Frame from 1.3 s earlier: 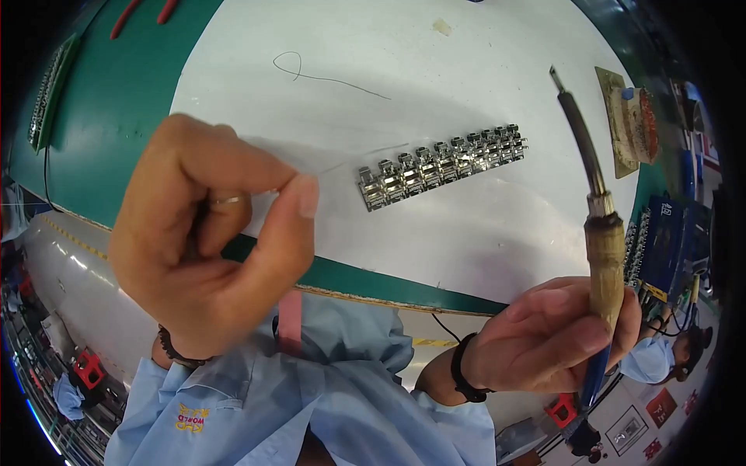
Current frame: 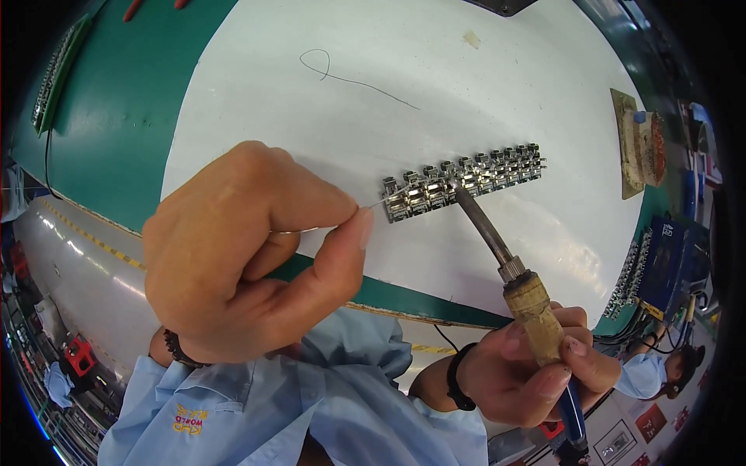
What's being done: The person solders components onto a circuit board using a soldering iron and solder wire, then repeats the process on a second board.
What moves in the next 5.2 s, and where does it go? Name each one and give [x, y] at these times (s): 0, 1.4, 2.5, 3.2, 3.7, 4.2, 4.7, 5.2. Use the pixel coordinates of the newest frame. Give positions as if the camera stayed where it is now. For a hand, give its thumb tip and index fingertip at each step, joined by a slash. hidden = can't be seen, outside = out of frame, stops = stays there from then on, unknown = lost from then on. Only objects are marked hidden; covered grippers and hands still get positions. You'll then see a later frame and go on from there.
soldering iron with tan and blue handle: [521, 288] [509, 299] [520, 296] [521, 298] [517, 290] [518, 292] [532, 305] [553, 312]
length of silver solder wire: [368, 207] [356, 222] [366, 206] [378, 216] [385, 208] [377, 204] [392, 201] [397, 202]
left hand: [331, 208]/[326, 212] [341, 222]/[317, 233] [332, 212]/[319, 215] [351, 213]/[347, 214] [353, 209]/[352, 216] [340, 200]/[341, 202] [351, 199]/[355, 200] [361, 205]/[366, 209]
right hand: [564, 382]/[576, 338] [561, 394]/[577, 352] [568, 390]/[585, 345] [555, 394]/[574, 363] [562, 382]/[571, 355] [565, 386]/[575, 355] [565, 403]/[577, 368] [585, 402]/[589, 375]

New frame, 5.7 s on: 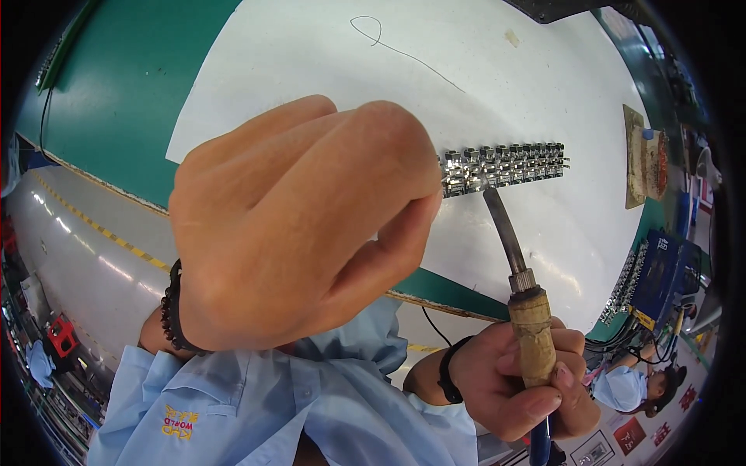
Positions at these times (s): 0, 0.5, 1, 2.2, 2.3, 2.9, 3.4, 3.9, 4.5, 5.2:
soldering iron with tan and blue handle: [527, 299] [519, 293] [514, 292] [515, 298] [515, 298] [508, 298] [547, 329] [550, 299] [537, 288] [539, 291]
length of silver solder wire: [446, 181] [451, 176] [448, 166] hidden hidden [450, 166] [434, 162] [494, 94] [506, 93] [500, 79]
left hand: [392, 177]/[413, 182] [392, 172]/[414, 181] [386, 164]/[408, 171] [394, 171]/[413, 178] [390, 174]/[413, 180] [394, 167]/[410, 164] [386, 164]/[388, 155] [514, 147]/[498, 143] [525, 163]/[495, 169] [488, 156]/[472, 156]
right hand: [541, 396]/[567, 369] [526, 396]/[558, 361] [520, 400]/[551, 371] [521, 406]/[554, 378] [520, 409]/[551, 381] [509, 405]/[542, 380] [539, 435]/[574, 401] [587, 390]/[587, 359] [580, 381]/[585, 342] [584, 382]/[584, 344]

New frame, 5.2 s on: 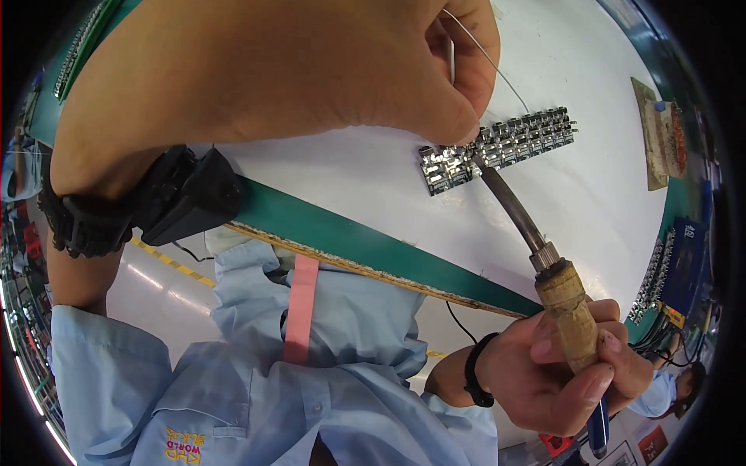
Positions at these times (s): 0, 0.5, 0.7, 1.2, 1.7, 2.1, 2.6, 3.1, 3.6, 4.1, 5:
soldering iron with tan and blue handle: [555, 276] [557, 274] [556, 273] [566, 285] [569, 288] [571, 289] [592, 308] [632, 294] [572, 301] [561, 289] [557, 278]
length of silver solder wire: [476, 42] [481, 44] [480, 44] [480, 44] [480, 43] [481, 44] [424, 7] [308, 177] [376, 135] [437, 103] [441, 84]
left hand: [477, 122]/[463, 126] [465, 102]/[454, 103] [458, 104]/[449, 104] [441, 102]/[433, 101] [436, 102]/[434, 99] [433, 100]/[432, 96] [373, 83]/[369, 72] [303, 189]/[300, 176] [368, 170]/[375, 161] [470, 130]/[461, 122] [431, 173]/[420, 169]
right hand: [609, 382]/[609, 337] [610, 384]/[614, 338] [606, 384]/[610, 338] [608, 386]/[614, 350] [610, 386]/[612, 356] [608, 389]/[610, 358] [614, 394]/[604, 372] [636, 380]/[613, 368] [607, 391]/[603, 361] [602, 389]/[608, 351] [605, 387]/[614, 338]

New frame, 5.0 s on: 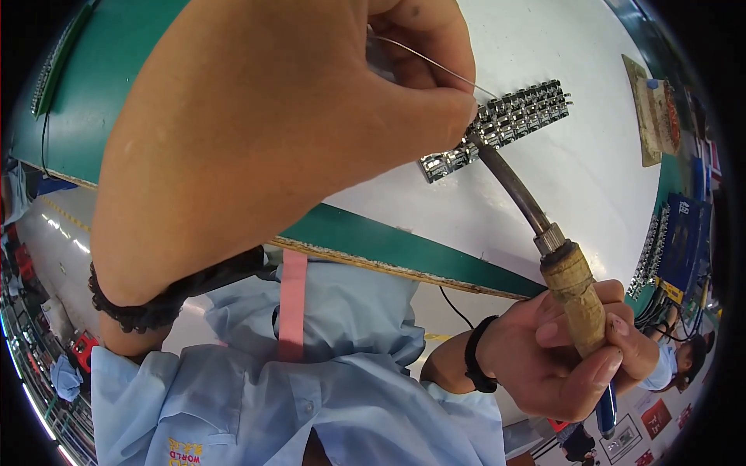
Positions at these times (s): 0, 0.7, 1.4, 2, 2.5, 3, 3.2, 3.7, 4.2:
soldering iron with tan and blue handle: [561, 259] [560, 256] [559, 259] [590, 283] [598, 282] [616, 286] [627, 271] [630, 238] [607, 279]
length of silver solder wire: [429, 59] [433, 63] [429, 68] [431, 65] [433, 60] [397, 92] [373, 115] [362, 125] [384, 120]
left hand: [422, 154]/[410, 150] [442, 137]/[420, 133] [423, 165]/[393, 159] [432, 166]/[395, 158] [440, 158]/[396, 151] [359, 69]/[299, 110] [325, 63]/[303, 103] [291, 148]/[305, 127] [342, 142]/[333, 116]
right hand: [614, 370]/[621, 320] [611, 367]/[620, 317] [614, 363]/[611, 328] [624, 378]/[617, 350] [627, 376]/[617, 351] [626, 381]/[616, 354] [636, 371]/[643, 327] [635, 348]/[651, 311] [639, 362]/[641, 319]

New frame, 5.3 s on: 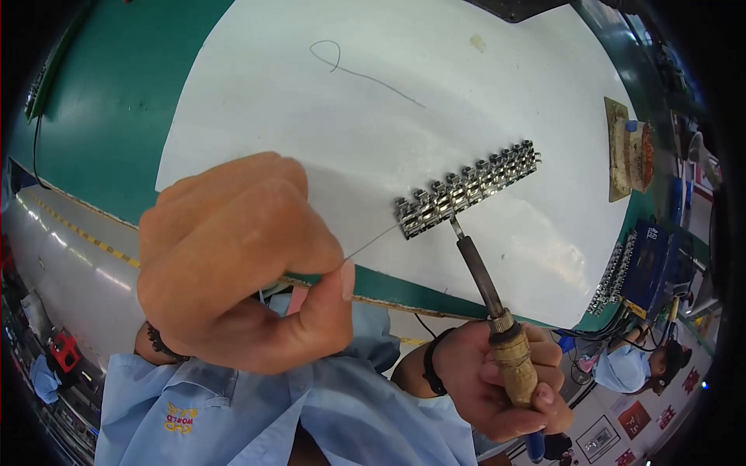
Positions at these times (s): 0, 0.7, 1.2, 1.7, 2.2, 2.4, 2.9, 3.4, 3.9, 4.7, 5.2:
soldering iron with tan and blue handle: [507, 337] [572, 334] [554, 318] [533, 295] [532, 288] [530, 285] [529, 286] [529, 287] [542, 304] [534, 286] [532, 285]
length of silver solder wire: [352, 255] [353, 248] [415, 207] [426, 225] [429, 226] [428, 224] [431, 219] [426, 212] [421, 220] [445, 203] [448, 208]
circuit board strip with metal connectors: [472, 189] [468, 194] [522, 168] stops
left hand: [335, 258]/[317, 258] [360, 247]/[350, 241] [393, 217]/[395, 216] [400, 230]/[399, 232] [401, 230]/[405, 232] [397, 230]/[407, 230] [394, 224]/[414, 224] [393, 217]/[396, 217] [385, 224]/[388, 224] [412, 206]/[412, 199] [420, 209]/[409, 214]
right hand: [543, 431]/[540, 394] [571, 419]/[570, 382] [579, 398]/[581, 362] [576, 380]/[578, 350] [574, 379]/[577, 343] [577, 376]/[578, 344] [572, 378]/[576, 343] [570, 376]/[576, 342] [577, 385]/[578, 357] [575, 375]/[577, 344] [574, 378]/[577, 343]

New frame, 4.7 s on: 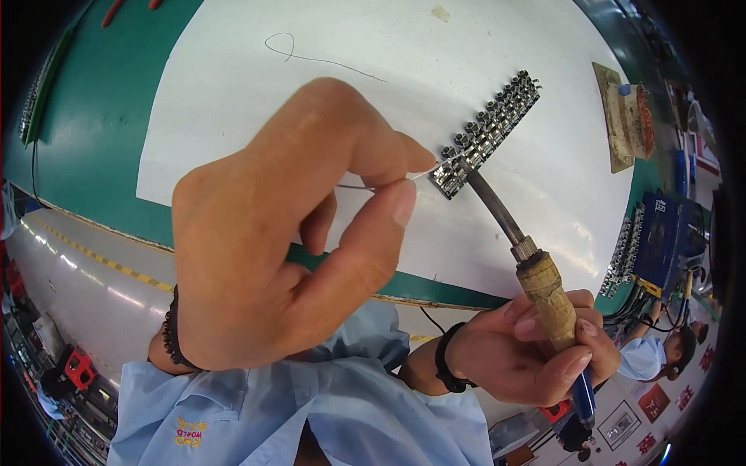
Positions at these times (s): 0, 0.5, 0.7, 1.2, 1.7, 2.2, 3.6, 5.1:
soldering iron with tan and blue handle: [535, 267] [533, 266] [533, 265] [532, 266] [533, 267] [544, 285] [538, 264] [547, 274]
length of silver solder wire: [414, 177] [419, 183] [420, 181] [420, 183] [421, 182] [411, 171] hidden [405, 195]
left hand: [378, 184]/[375, 176] [389, 187]/[375, 193] [395, 186]/[380, 190] [393, 186]/[385, 189] [389, 189]/[384, 189] [376, 185]/[371, 185] unknown
right hand: [587, 364]/[588, 329] [586, 368]/[588, 327] [583, 370]/[588, 327] [585, 369]/[585, 329] [583, 368]/[587, 328] [587, 382]/[583, 345] [591, 359]/[597, 317] [591, 366]/[592, 332]

